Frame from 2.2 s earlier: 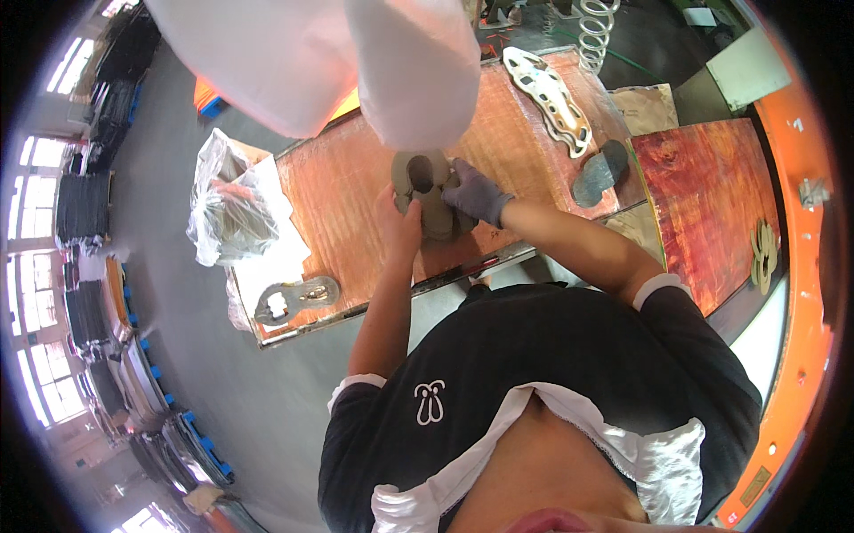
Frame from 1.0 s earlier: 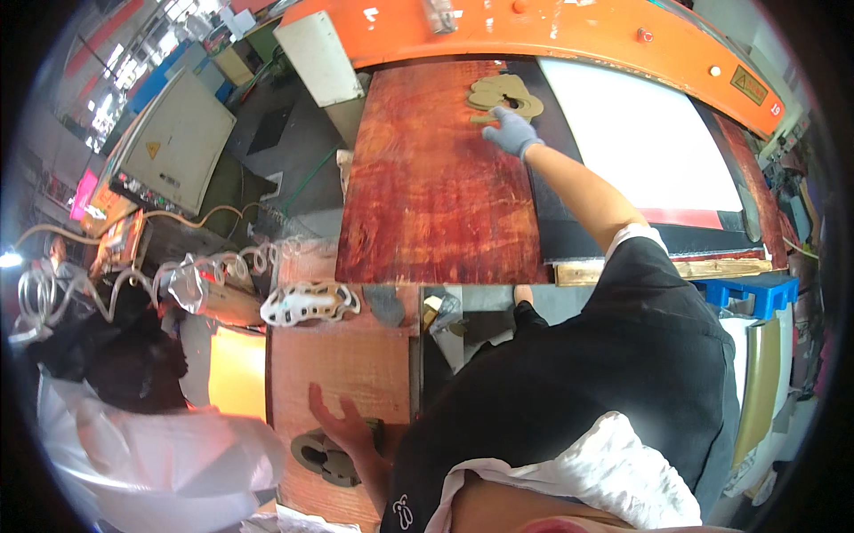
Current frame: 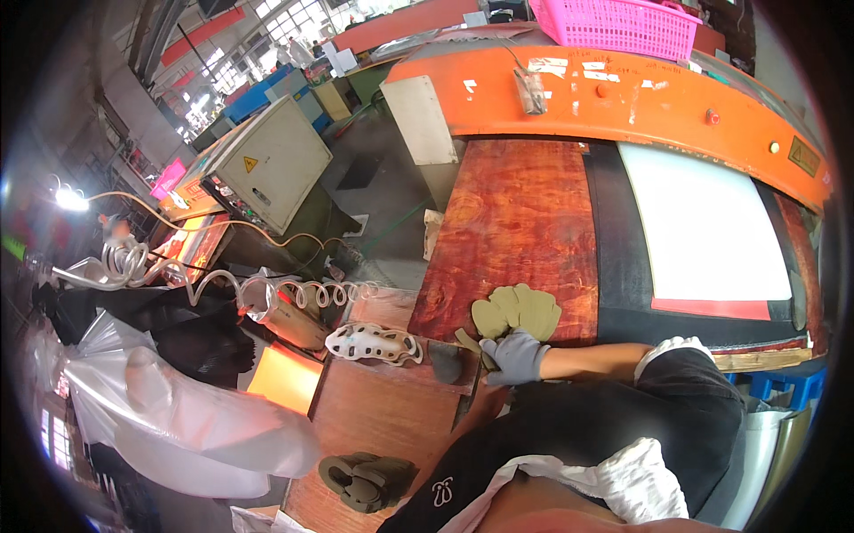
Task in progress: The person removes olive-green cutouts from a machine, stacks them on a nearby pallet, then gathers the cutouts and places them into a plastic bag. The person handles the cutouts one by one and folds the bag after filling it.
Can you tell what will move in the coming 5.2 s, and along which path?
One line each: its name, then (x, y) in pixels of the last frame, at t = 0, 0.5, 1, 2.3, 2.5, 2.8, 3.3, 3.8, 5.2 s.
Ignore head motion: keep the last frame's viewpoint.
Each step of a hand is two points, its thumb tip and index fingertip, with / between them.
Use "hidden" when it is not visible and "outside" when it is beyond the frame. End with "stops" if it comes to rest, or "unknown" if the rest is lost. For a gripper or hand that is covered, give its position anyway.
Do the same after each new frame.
bunch of olive-green cutouts: (515, 317) (463, 378) (431, 412) (438, 429) (445, 433) (450, 437) (450, 437) (437, 421) (441, 455)
left hand: (511, 383)/(512, 371) (486, 407)/(454, 375) (430, 424)/(412, 398) (448, 437)/(440, 416) (432, 437)/(439, 417) (444, 439)/(464, 425) (440, 444)/(411, 415) (451, 435)/(404, 405) (410, 475)/(396, 417)
right hand: (488, 381)/(496, 350) (456, 379)/(447, 364) (438, 409)/(420, 393) (420, 426)/(411, 406) (424, 423)/(418, 408) (426, 434)/(415, 411) (426, 437)/(409, 417) (419, 432)/(407, 415) (424, 451)/(405, 432)

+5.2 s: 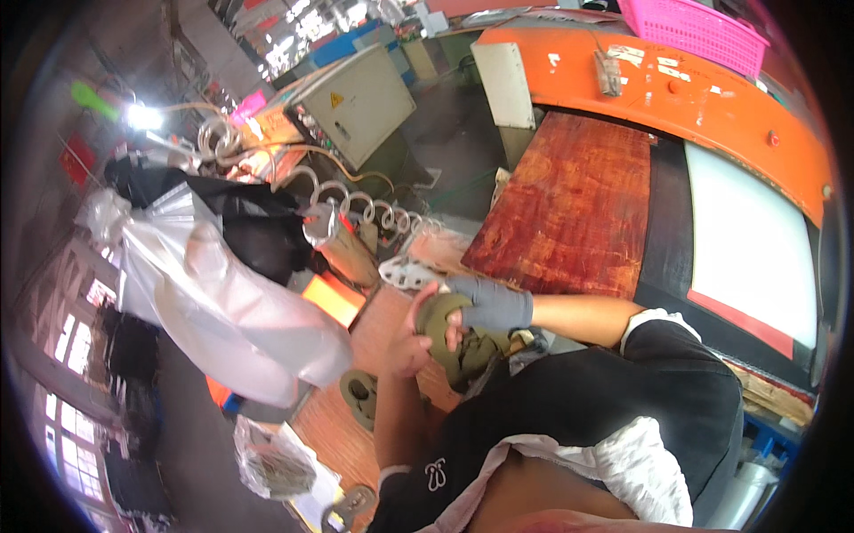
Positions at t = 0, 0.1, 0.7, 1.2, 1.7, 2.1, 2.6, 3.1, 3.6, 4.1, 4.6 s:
bunch of olive-green cutouts: (460, 341) (459, 328) (446, 299) (450, 331) (446, 335) (444, 334) (450, 324) (456, 325) (447, 318) (461, 323) (442, 370)
left hand: (429, 338)/(433, 282) (422, 330)/(418, 283) (442, 321)/(434, 300) (431, 347)/(450, 325) (416, 372)/(432, 342) (413, 364)/(423, 347) (414, 351)/(421, 331) (443, 360)/(454, 324) (432, 336)/(433, 321) (456, 340)/(449, 325) (428, 374)/(426, 362)
right hand: (449, 315)/(437, 298) (446, 299)/(434, 283) (426, 275)/(424, 265) (432, 293)/(427, 297) (443, 299)/(414, 303) (441, 299)/(411, 302) (445, 290)/(417, 291) (442, 276)/(422, 287) (435, 292)/(421, 292) (436, 283)/(431, 294) (441, 356)/(439, 359)

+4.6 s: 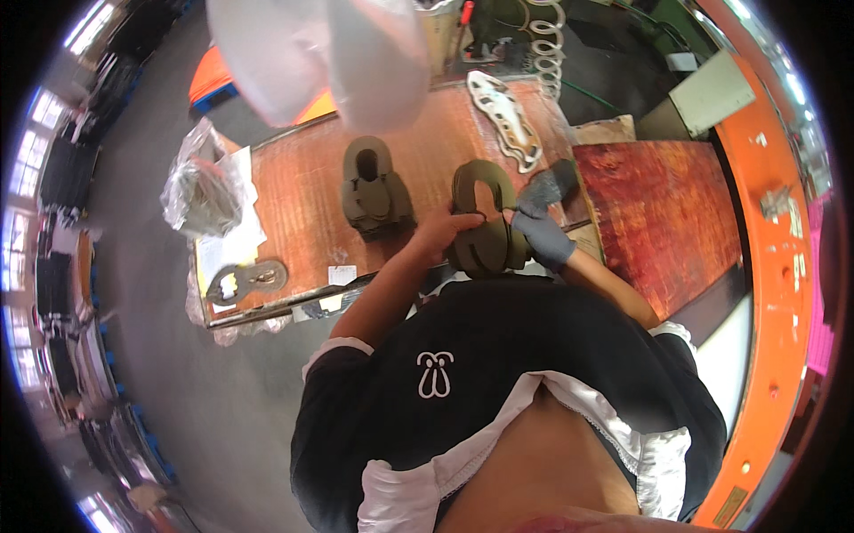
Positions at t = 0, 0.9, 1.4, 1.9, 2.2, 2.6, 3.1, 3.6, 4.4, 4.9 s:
tall stack of olive-green cutouts: (374, 189) (374, 189) (384, 206) (374, 199) (358, 189) stops
bunch of olive-green cutouts: (484, 220) (376, 186) (382, 184) (376, 175) stops
clear plastic bag: hidden hidden hidden hidden hidden hidden hidden hidden (229, 9) (297, 87)
left hand: (480, 215)/(480, 199) (330, 175)/(319, 174) (357, 187)/(347, 179) (345, 182)/(342, 175) (292, 175)/(292, 167) (299, 162)/(297, 149) (208, 70)/(190, 56) (252, 26)/outside (218, 69)/(241, 44) (195, 65)/(209, 45)
right hand: (506, 210)/(494, 207) (397, 154)/(403, 157) (394, 172)/(389, 179) (395, 169)/(393, 171) (427, 200)/(424, 207) (416, 197)/(416, 207) (414, 147)/(417, 142) (343, 91)/(411, 48) (210, 104)/(237, 60) (304, 101)/(302, 101)

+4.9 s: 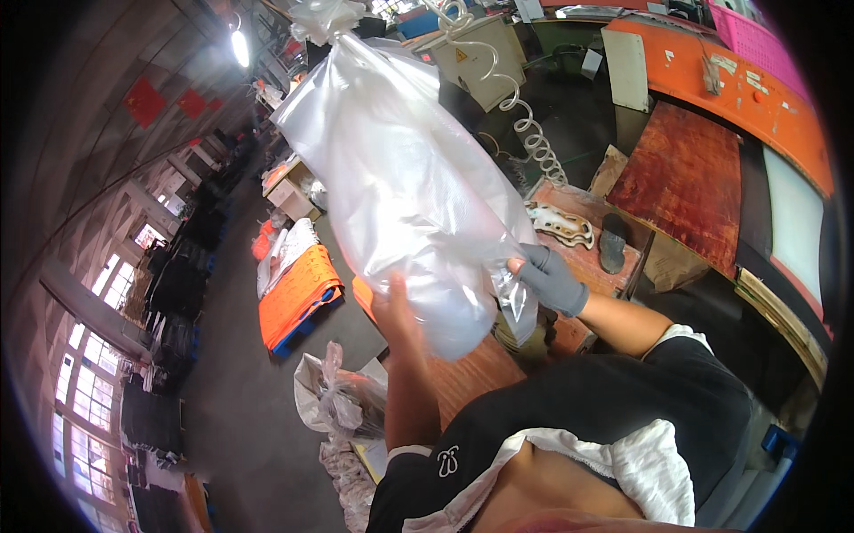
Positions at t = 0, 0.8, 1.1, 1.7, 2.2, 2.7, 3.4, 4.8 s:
clear plastic bag: (494, 260) (487, 341) (419, 392) (449, 383) (433, 375) (424, 373) (426, 375) (441, 349)
left hand: (397, 275)/(390, 262) (460, 303)/(457, 285) (469, 365)/(464, 346) (491, 377)/(491, 364) (392, 369)/(394, 363) (459, 369)/(451, 350) (461, 370)/(458, 363) (397, 396)/(399, 394)
right hand: (511, 262)/(500, 267) (475, 379)/(481, 362) (475, 343)/(466, 339) (477, 386)/(474, 374) (479, 394)/(474, 382) (470, 388)/(465, 366) (474, 378)/(479, 381) (490, 273)/(480, 276)

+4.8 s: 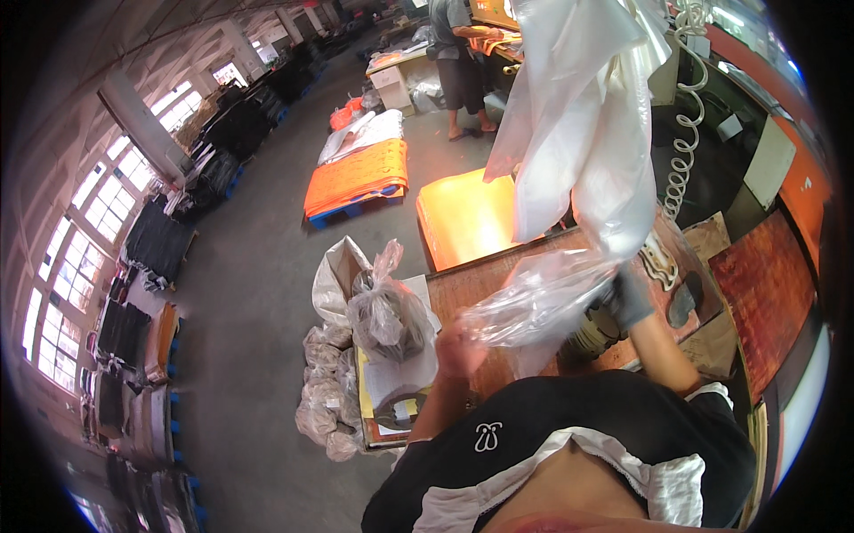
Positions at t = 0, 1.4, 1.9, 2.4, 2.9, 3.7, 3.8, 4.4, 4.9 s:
clear plastic bag: (540, 304) (518, 330) (529, 321) (517, 327) (498, 333) (528, 333) (529, 336) (522, 328) (514, 338)
left hand: (469, 330)/(472, 328) (474, 320)/(467, 314) (490, 328)/(481, 308) (487, 329)/(479, 324) (460, 318)/(452, 322) (516, 340)/(508, 323) (501, 333)/(491, 317) (498, 335)/(493, 318) (483, 326)/(478, 317)
right hand: (620, 257)/(609, 253) (565, 326)/(558, 322) (571, 322)/(569, 319) (544, 371)/(540, 359) (547, 369)/(548, 369) (555, 340)/(552, 339) (555, 344)/(552, 339) (550, 346)/(549, 335) (544, 365)/(543, 354)

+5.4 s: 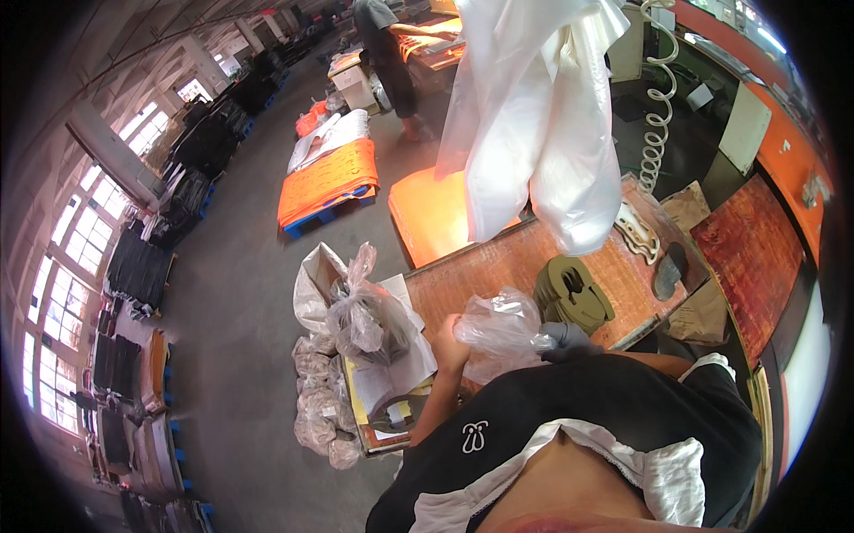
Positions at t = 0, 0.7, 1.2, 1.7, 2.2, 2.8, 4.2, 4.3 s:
left hand: (470, 325)/(461, 315) (477, 326)/(469, 311) (464, 328)/(456, 316) (473, 326)/(467, 312) (473, 324)/(466, 322) (484, 335)/(482, 327) (500, 339)/(499, 324) (500, 340)/(499, 326)

